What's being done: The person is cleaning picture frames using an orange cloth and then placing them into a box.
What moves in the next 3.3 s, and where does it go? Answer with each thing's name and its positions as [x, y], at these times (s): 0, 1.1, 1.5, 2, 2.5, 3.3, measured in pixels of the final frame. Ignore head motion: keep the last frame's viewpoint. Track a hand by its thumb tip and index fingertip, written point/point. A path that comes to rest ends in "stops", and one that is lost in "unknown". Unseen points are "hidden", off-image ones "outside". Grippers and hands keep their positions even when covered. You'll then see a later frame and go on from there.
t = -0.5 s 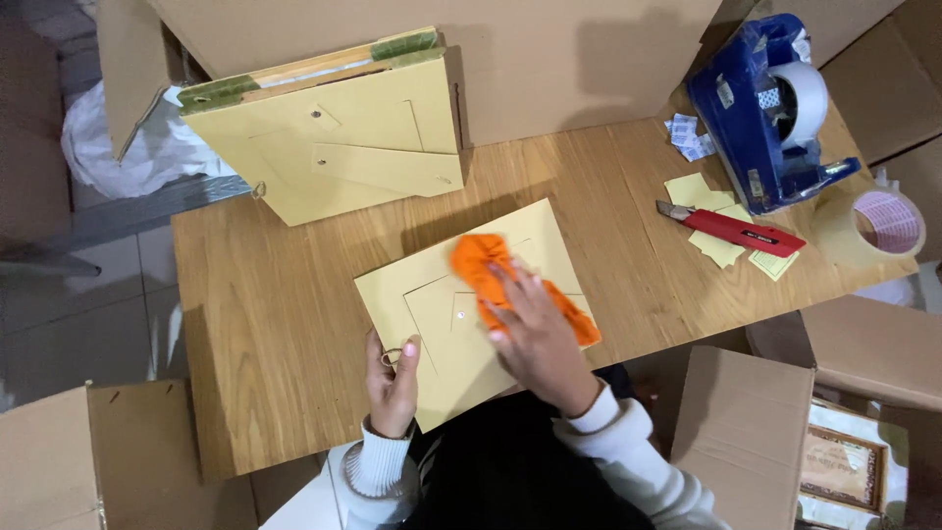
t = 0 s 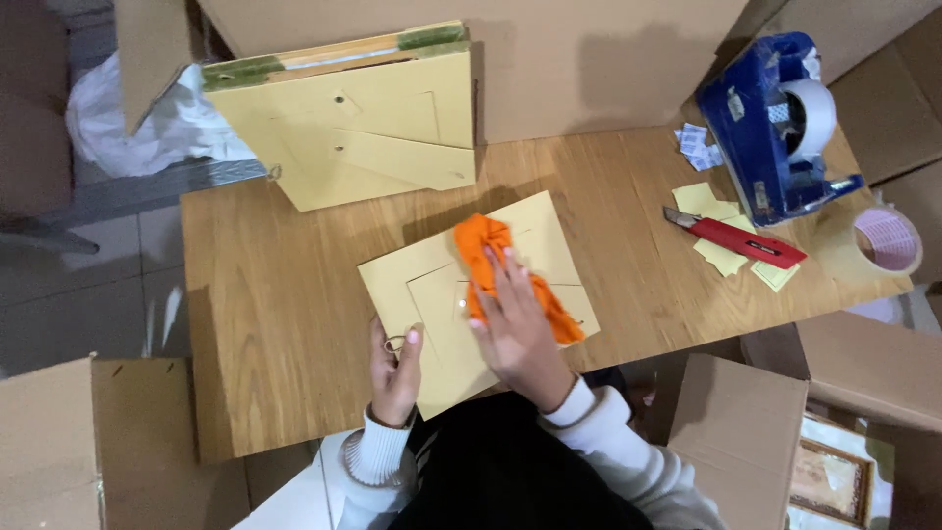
orange cloth: [503, 275] [414, 275] [395, 342] [404, 346] [521, 328] [507, 322]
picture frame with tan cardboard back: [475, 300] [466, 298] [465, 298] [460, 302] [459, 299] [456, 292]
left hand: [408, 330]/[390, 299] [396, 352]/[384, 322] [370, 377]/[379, 320] [342, 396]/[366, 320] [336, 383]/[366, 316] [365, 343]/[376, 302]
right hand: [474, 313]/[475, 281] [394, 319]/[376, 272] [396, 387]/[383, 364] [397, 390]/[393, 361] [532, 367]/[513, 343] [530, 354]/[501, 333]

